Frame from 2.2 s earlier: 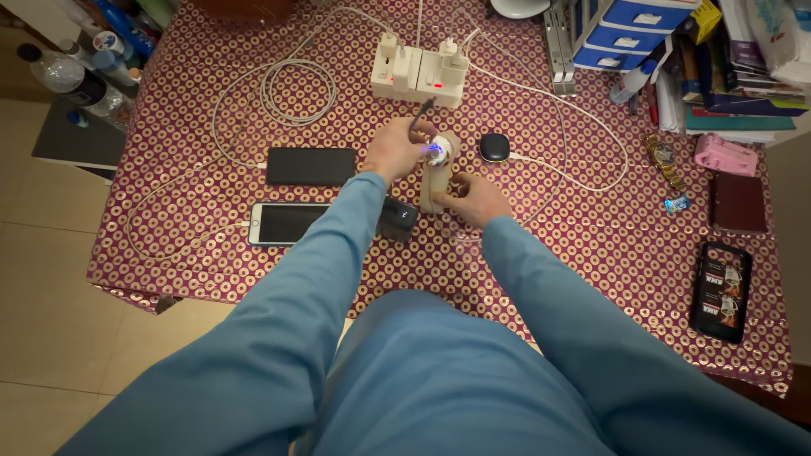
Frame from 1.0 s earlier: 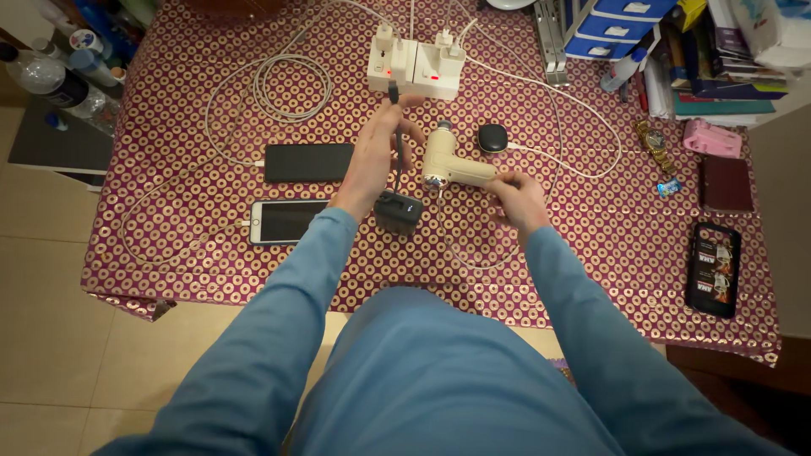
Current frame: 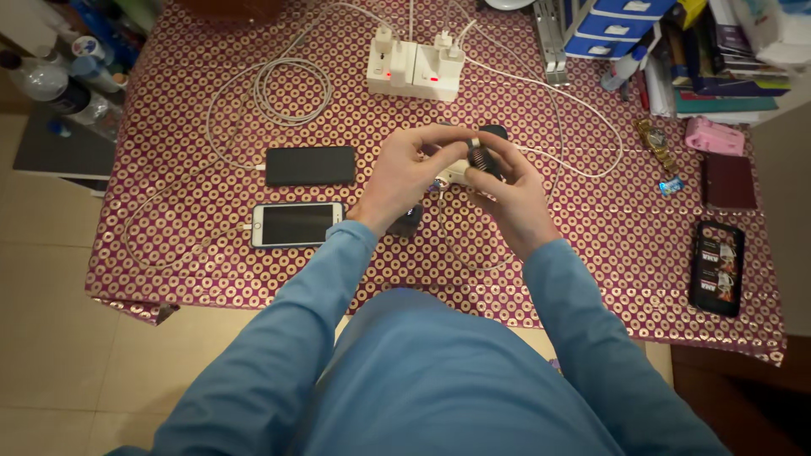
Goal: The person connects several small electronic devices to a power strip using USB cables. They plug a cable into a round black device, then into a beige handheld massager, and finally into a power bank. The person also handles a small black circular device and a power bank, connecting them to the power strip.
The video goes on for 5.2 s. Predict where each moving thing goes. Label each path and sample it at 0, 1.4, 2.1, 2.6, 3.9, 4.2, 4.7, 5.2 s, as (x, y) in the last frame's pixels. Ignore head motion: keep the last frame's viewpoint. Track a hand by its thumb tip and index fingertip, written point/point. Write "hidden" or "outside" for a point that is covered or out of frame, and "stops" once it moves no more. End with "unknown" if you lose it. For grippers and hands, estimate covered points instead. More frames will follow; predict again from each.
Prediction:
round black device: (482, 157) (486, 153) (491, 148) (498, 148) (494, 152) (493, 140) (499, 129) (494, 140)
left hand: (460, 150)/(470, 136) (444, 163)/(449, 144) (461, 164)/(464, 148) (468, 164)/(469, 149) (464, 163)/(467, 148) (457, 149)/(460, 135) (460, 147)/(465, 134) (465, 153)/(462, 135)
right hand: (471, 173)/(479, 138) (518, 145)/(491, 150) (515, 147)/(501, 148) (518, 148)/(508, 148) (507, 153)/(499, 141) (489, 160)/(504, 125) (486, 153)/(520, 102) (487, 158)/(509, 111)

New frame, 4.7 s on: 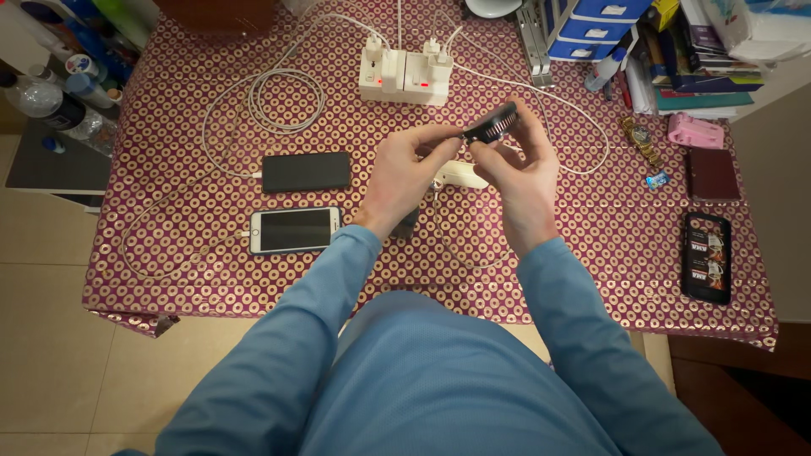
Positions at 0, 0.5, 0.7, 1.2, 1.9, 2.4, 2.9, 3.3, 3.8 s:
beige handheld massager: (455, 174) (455, 174) (455, 174) (455, 174) (455, 174) (455, 174) (455, 174) (455, 174) (419, 160)
black power bank with built-in cable: (405, 223) (407, 223) (406, 221) (403, 220) (394, 214) (391, 215) (386, 211) (390, 211) (393, 218)
round black device: (492, 124) (485, 137) (487, 136) (481, 136) (461, 122) (478, 187) (471, 219) stops
left hand: (454, 146)/(458, 132) (459, 151)/(456, 134) (457, 149)/(454, 135) (451, 157)/(451, 141) (435, 144)/(435, 120) (425, 137)/(428, 122) (412, 129)/(419, 115) (410, 132)/(421, 120) (422, 130)/(427, 125)
right hand: (479, 151)/(510, 100) (481, 155)/(500, 110) (482, 154)/(498, 114) (471, 163)/(488, 117) (453, 153)/(480, 100) (467, 212)/(480, 171) (433, 194)/(434, 206) (436, 193)/(429, 197) (450, 190)/(460, 156)

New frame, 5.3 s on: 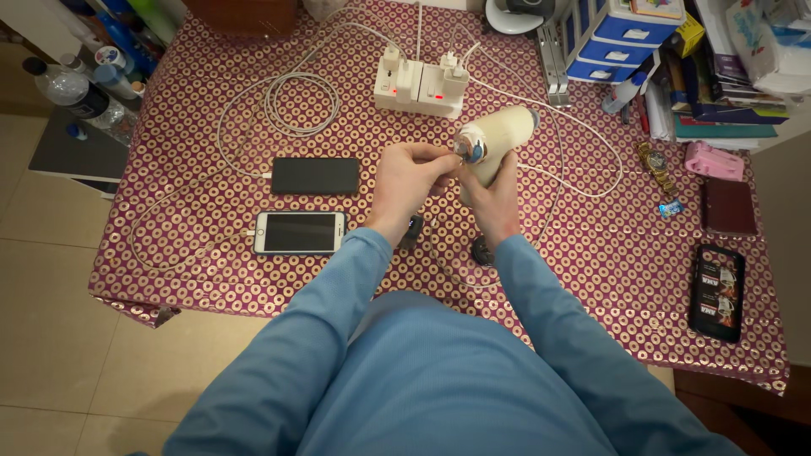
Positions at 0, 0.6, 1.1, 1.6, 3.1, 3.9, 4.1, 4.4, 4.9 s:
beige handheld massager: (492, 143) (462, 173) (458, 176) (461, 166) (467, 162) (463, 165) (463, 165) (465, 165) (461, 159)
black power bank with built-in cable: (412, 231) (409, 230) (400, 225) (399, 221) (384, 206) (371, 211) (369, 214) (366, 217) (370, 225)
left hand: (453, 159)/(452, 159) (455, 151)/(444, 142) (379, 216)/(387, 178) (396, 222)/(390, 194) (392, 227)/(378, 190) (375, 190)/(380, 183) (353, 185)/(378, 184) (356, 192)/(371, 172) (368, 206)/(374, 200)
right hand: (459, 166)/(484, 145) (452, 182)/(450, 169) (453, 183)/(450, 176) (455, 173)/(456, 169) (452, 175)/(466, 173) (448, 179)/(464, 177) (448, 180)/(463, 178) (448, 181)/(463, 179) (445, 175)/(459, 171)

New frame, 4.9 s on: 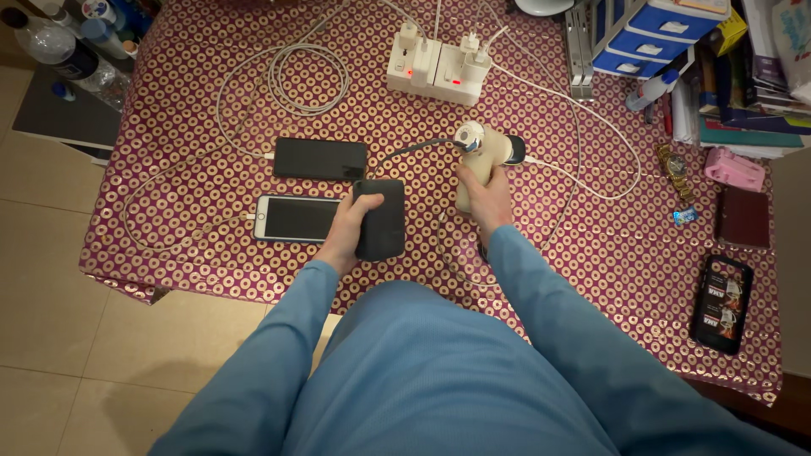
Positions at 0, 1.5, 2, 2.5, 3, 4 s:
beige handheld massager: (483, 157) (469, 149) (463, 159) (456, 161) (430, 147) (458, 163)
black power bank with built-in cable: (379, 219) (399, 233) stops
left hand: (377, 197)/(382, 190) (436, 180)/(424, 163) (437, 179)/(425, 182) (442, 169)/(425, 123) (445, 164)/(413, 99) (456, 171)/(444, 138)
right hand: (459, 168)/(472, 164) (457, 174)/(481, 155) (456, 185)/(476, 170) (462, 166)/(467, 158) (449, 188)/(450, 190) (454, 204)/(480, 178)

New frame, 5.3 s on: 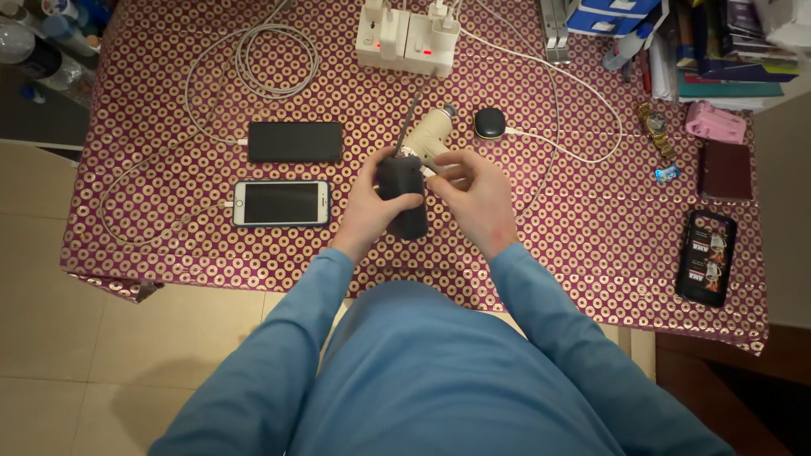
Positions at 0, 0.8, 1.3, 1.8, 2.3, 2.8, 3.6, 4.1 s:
black power bank with built-in cable: (403, 196) (406, 185) (406, 183) (408, 191) (407, 195) (411, 192) (443, 175) (451, 168)
left hand: (417, 200)/(392, 148) (428, 204)/(377, 126) (421, 212)/(389, 129) (417, 222)/(398, 140) (420, 225)/(402, 146) (428, 224)/(401, 167) (447, 198)/(433, 122) (458, 200)/(429, 97)
right hand: (433, 176)/(433, 165) (431, 183)/(436, 175) (435, 187)/(439, 166) (449, 137)/(440, 137) (450, 145)/(441, 143) (460, 158)/(458, 149) (478, 188)/(471, 155) (489, 188)/(470, 153)

